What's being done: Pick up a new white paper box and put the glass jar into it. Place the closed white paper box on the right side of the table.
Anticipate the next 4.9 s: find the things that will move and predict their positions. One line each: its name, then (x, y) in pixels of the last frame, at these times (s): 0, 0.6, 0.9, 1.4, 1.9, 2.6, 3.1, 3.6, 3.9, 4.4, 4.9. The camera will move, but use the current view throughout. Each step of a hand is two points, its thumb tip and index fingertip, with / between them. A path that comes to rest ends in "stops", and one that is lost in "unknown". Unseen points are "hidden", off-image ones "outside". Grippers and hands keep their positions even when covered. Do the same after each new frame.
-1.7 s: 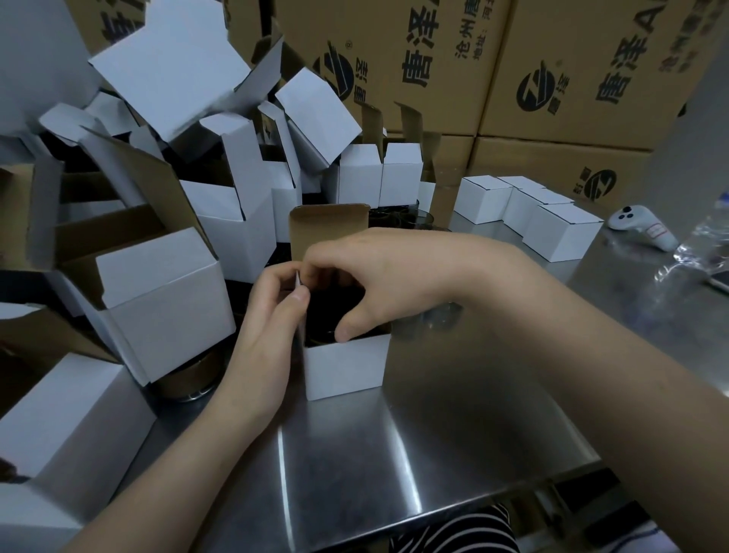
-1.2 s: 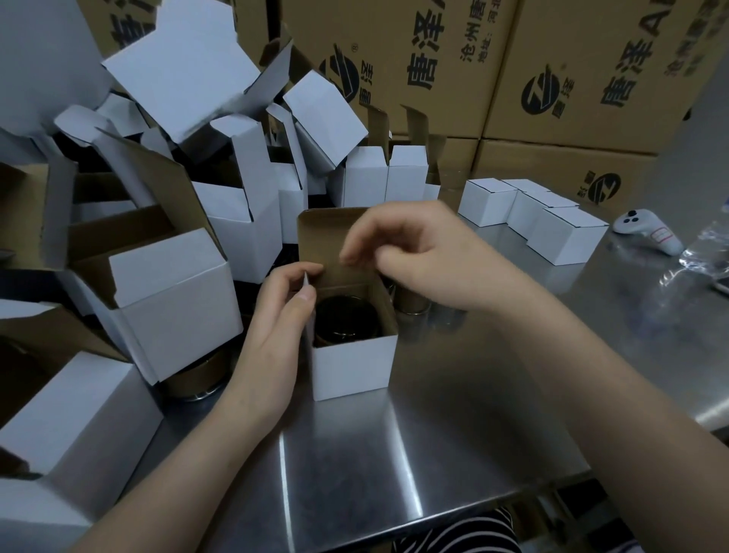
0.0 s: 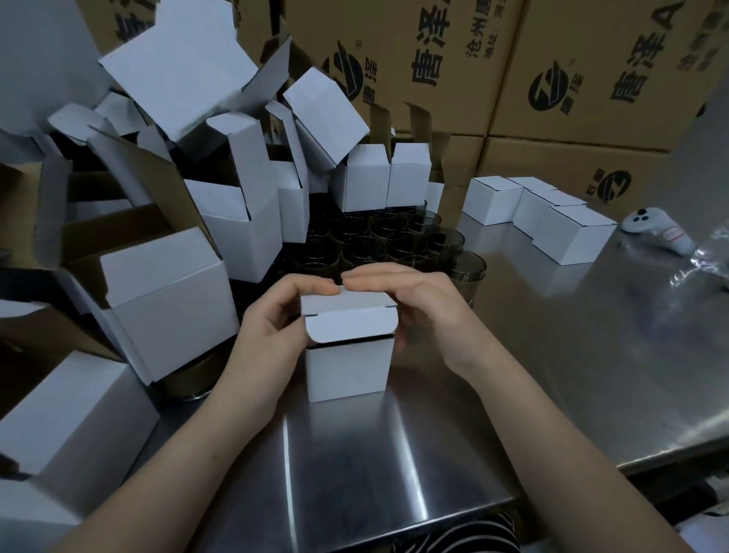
small white paper box: (349, 345) (349, 348) (350, 349) (349, 350) (346, 351) (348, 348) (542, 339) (522, 245) (509, 225) (498, 212) (498, 211)
left hand: (332, 321)/(339, 299) (352, 324)/(352, 297) (354, 329)/(354, 300) (340, 321)/(359, 307) (346, 334)/(358, 302) (337, 318)/(356, 300) (362, 324)/(376, 340) (374, 348)/(373, 373) (387, 371)/(371, 381) (395, 372)/(381, 374) (391, 369)/(377, 374)
right hand: (400, 289)/(351, 283) (365, 308)/(355, 277) (364, 317)/(357, 289) (366, 316)/(361, 309) (359, 319)/(350, 309) (320, 386)/(364, 331) (531, 349)/(546, 315) (522, 241)/(534, 228) (528, 218)/(526, 224) (515, 204)/(513, 207) (515, 212)/(517, 203)

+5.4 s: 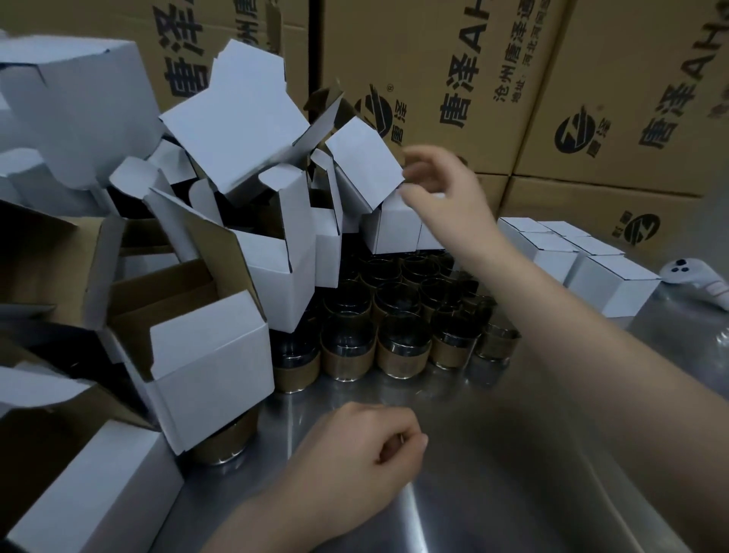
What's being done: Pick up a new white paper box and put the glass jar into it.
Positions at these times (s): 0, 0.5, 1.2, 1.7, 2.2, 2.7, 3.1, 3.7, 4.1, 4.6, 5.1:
small white paper box: (236, 125) (236, 125) (349, 112) (459, 358) (416, 423) (407, 404) (406, 402) (404, 400) (407, 408) (405, 412) (404, 406)
glass jar with brown sleeve: (498, 337) (498, 337) (498, 337) (498, 337) (498, 337) (498, 337) (498, 337) (498, 337) (505, 336) (514, 335) (520, 275)
left hand: (430, 439)/(410, 445) (423, 433)/(398, 446) (416, 415)/(411, 435) (337, 348)/(360, 362) (431, 424)/(415, 342) (418, 418)/(381, 360) (416, 408)/(354, 372) (337, 376)/(370, 330) (353, 374)/(378, 331) (368, 372)/(380, 334) (356, 390)/(379, 328)
right hand: (407, 186)/(401, 149) (334, 128)/(315, 126) (447, 135)/(426, 111) (495, 290)/(482, 277) (441, 332)/(414, 323) (429, 331)/(408, 329) (457, 339)/(424, 332) (522, 315)/(518, 278) (484, 322)/(493, 296) (492, 316)/(526, 298) (532, 262)/(519, 247)

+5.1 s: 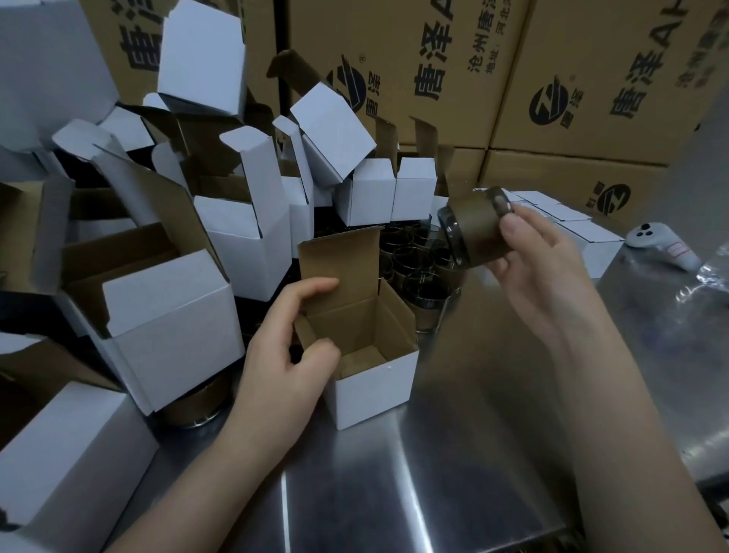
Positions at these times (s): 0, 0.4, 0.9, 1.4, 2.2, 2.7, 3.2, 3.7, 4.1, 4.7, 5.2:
small white paper box: (367, 356) (368, 367) (366, 369) (368, 377) (372, 368) (373, 367) (371, 364) (366, 373) stops
glass jar with brown sleeve: (476, 227) (313, 279) (363, 315) (353, 333) (370, 346) (370, 346) hidden hidden hidden hidden hidden
left hand: (324, 347)/(345, 288) (334, 344)/(343, 309) (324, 345)/(345, 286) (319, 339)/(342, 284) (314, 313)/(347, 291) (364, 342)/(320, 254) (350, 339)/(364, 314) (337, 319)/(366, 311) (371, 354)/(370, 317) (372, 356)/(386, 339) (360, 353)/(388, 348)
right hand: (492, 219)/(482, 207) (355, 285)/(330, 214) (369, 328)/(348, 268) (329, 360)/(365, 330) (336, 328)/(367, 308) (374, 298)/(377, 263) (374, 320)/(358, 302) (411, 309)/(363, 309) (383, 350)/(358, 317) (381, 362)/(360, 325) (372, 345)/(365, 336)

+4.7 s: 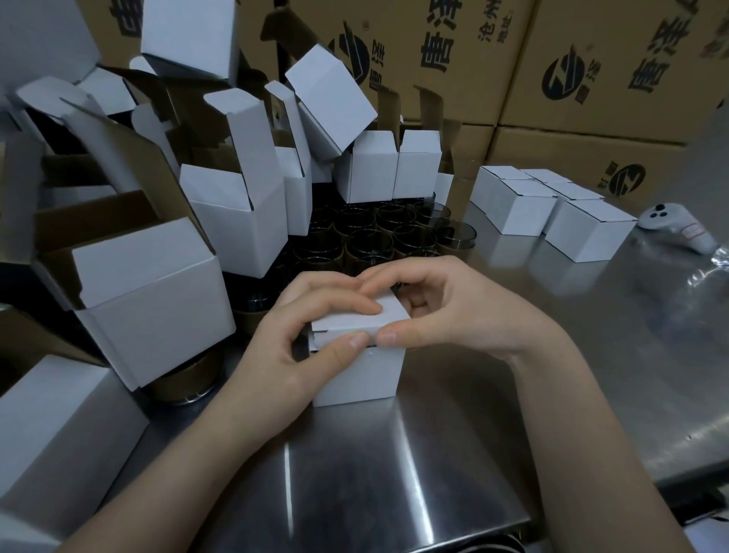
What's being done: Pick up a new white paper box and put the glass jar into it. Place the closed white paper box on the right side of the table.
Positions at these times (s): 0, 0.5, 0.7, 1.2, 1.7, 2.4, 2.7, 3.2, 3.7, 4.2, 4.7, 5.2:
small white paper box: (358, 350) (358, 350) (357, 350) (356, 347) (371, 359) (534, 236) (536, 234) (539, 228) (540, 225) (549, 224) stops
left hand: (366, 334)/(382, 317) (353, 331)/(384, 326) (356, 339)/(385, 329) (360, 342)/(365, 280) (329, 300)/(357, 286) (376, 332)/(384, 363) (376, 350)/(383, 370) (378, 353)/(385, 371) (373, 351)/(380, 368) (367, 344)/(374, 362) stops
right hand: (376, 340)/(355, 302) (367, 323)/(360, 313) (359, 334)/(356, 313) (364, 336)/(352, 306) (346, 402)/(373, 343) (534, 219)/(552, 210) (528, 228)/(547, 219) (542, 224)/(562, 216) (541, 234)/(554, 223) (442, 207)/(416, 197) (300, 156)/(319, 114) (323, 127)/(337, 46)

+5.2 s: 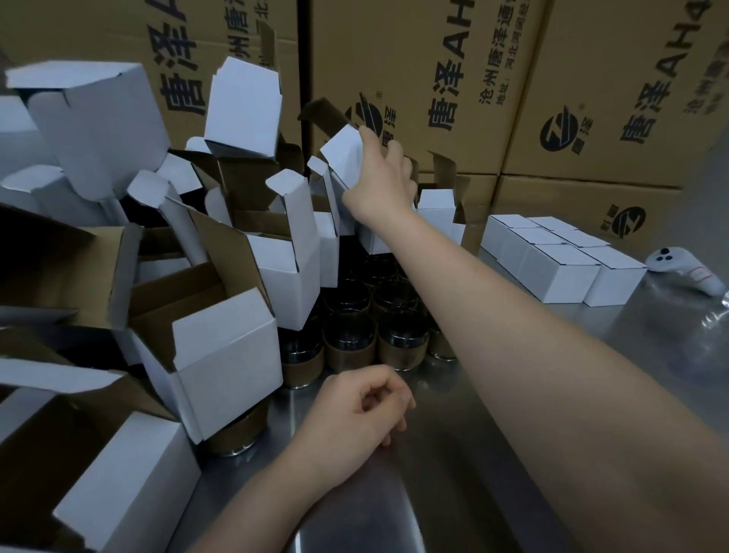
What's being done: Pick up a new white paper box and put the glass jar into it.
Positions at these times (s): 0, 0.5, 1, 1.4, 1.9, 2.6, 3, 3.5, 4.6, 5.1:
small white paper box: (352, 165) (360, 165) (408, 196) (406, 284) (387, 357) (413, 381) (415, 381) (412, 382) (409, 384) (409, 390)
glass jar with brown sleeve: (443, 342) (443, 342) (443, 342) (443, 342) (449, 336) (454, 330) (456, 329) (462, 329) (467, 286) (415, 320)
left hand: (404, 392)/(415, 413) (405, 395)/(415, 413) (388, 368)/(400, 380) (379, 364)/(350, 302) (414, 383)/(356, 277) (435, 418)/(377, 328) (434, 423)/(386, 331) (432, 420)/(392, 326) (428, 408)/(379, 299) (424, 403)/(381, 304)
right hand: (353, 193)/(365, 126) (354, 194)/(379, 128) (408, 217)/(461, 169) (426, 318)/(423, 249) (421, 382)/(392, 305) (434, 316)/(449, 292) (440, 324)/(451, 283) (434, 315)/(469, 296) (506, 284)/(452, 247) (447, 314)/(419, 260)

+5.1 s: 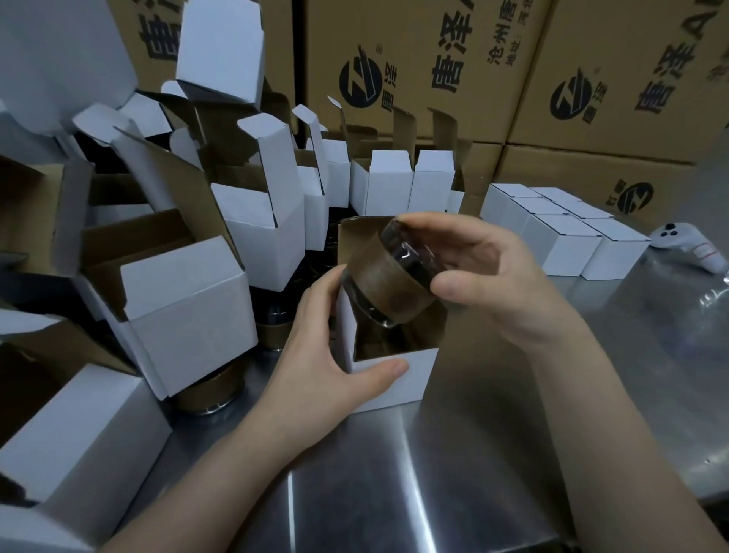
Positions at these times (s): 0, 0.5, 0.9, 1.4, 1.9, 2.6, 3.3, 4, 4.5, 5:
glass jar with brown sleeve: (394, 275) (397, 301) (384, 317) (374, 330) (371, 332) (389, 334) hidden hidden hidden hidden
left hand: (404, 367)/(363, 264) (404, 370)/(361, 272) (404, 370)/(361, 271) (405, 371)/(361, 270) (404, 372)/(364, 269) (370, 320)/(375, 265) (372, 331)/(361, 263) (357, 333)/(369, 315) (398, 377)/(376, 316) (400, 367)/(383, 309)
right hand: (431, 271)/(404, 214) (404, 312)/(381, 261) (374, 331)/(362, 279) (364, 352)/(365, 301) (363, 351)/(365, 301) (433, 266)/(419, 253) (397, 311)/(379, 280) (427, 305)/(381, 293) (405, 350)/(381, 295) (405, 360)/(377, 295)

